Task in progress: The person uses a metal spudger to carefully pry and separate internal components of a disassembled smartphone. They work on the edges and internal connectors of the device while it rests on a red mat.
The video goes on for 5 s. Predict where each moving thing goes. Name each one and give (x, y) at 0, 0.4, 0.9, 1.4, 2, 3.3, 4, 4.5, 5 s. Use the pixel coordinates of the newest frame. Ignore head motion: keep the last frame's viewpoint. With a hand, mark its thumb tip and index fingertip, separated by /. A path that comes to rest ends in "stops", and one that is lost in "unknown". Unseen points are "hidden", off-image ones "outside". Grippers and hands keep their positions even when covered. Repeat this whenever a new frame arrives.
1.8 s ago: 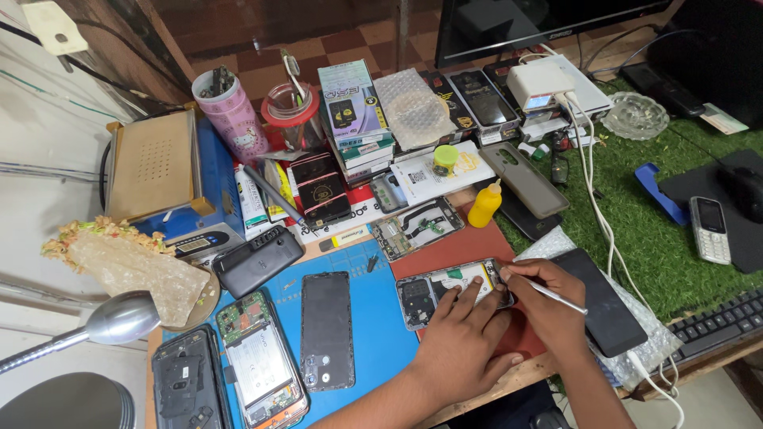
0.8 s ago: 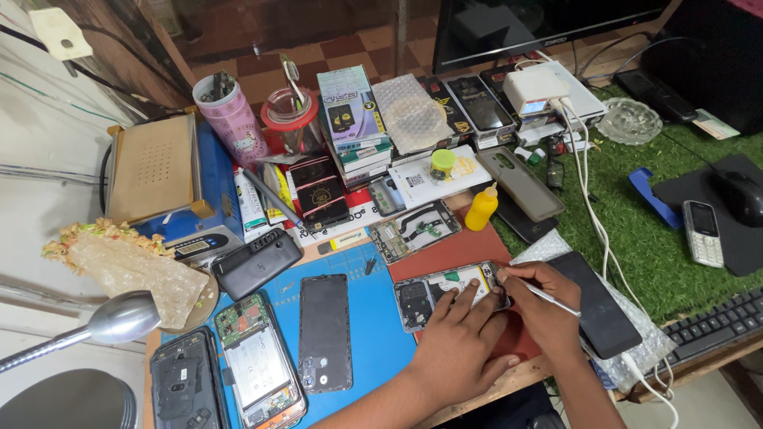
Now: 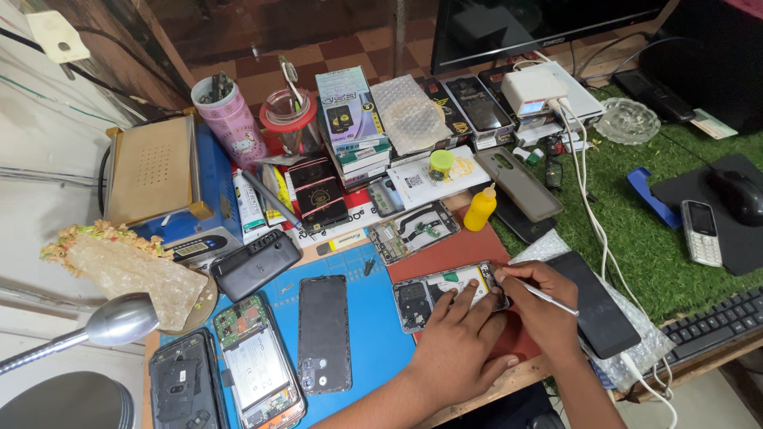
thin metal spudger: (536, 292) (536, 291) (552, 293) (547, 293) (541, 293) (537, 297) (532, 299) stops
left hand: (511, 362)/(497, 316) (511, 362)/(497, 316) (497, 340)/(492, 296) (479, 316)/(468, 276) (503, 343)/(489, 295) (502, 346)/(486, 297) (495, 348)/(480, 301) stops
right hand: (501, 276)/(502, 268) (501, 277)/(501, 269) (514, 270)/(510, 264) (515, 278)/(516, 272) (511, 277)/(515, 271) (510, 279)/(513, 275) (505, 282)/(508, 278) stops

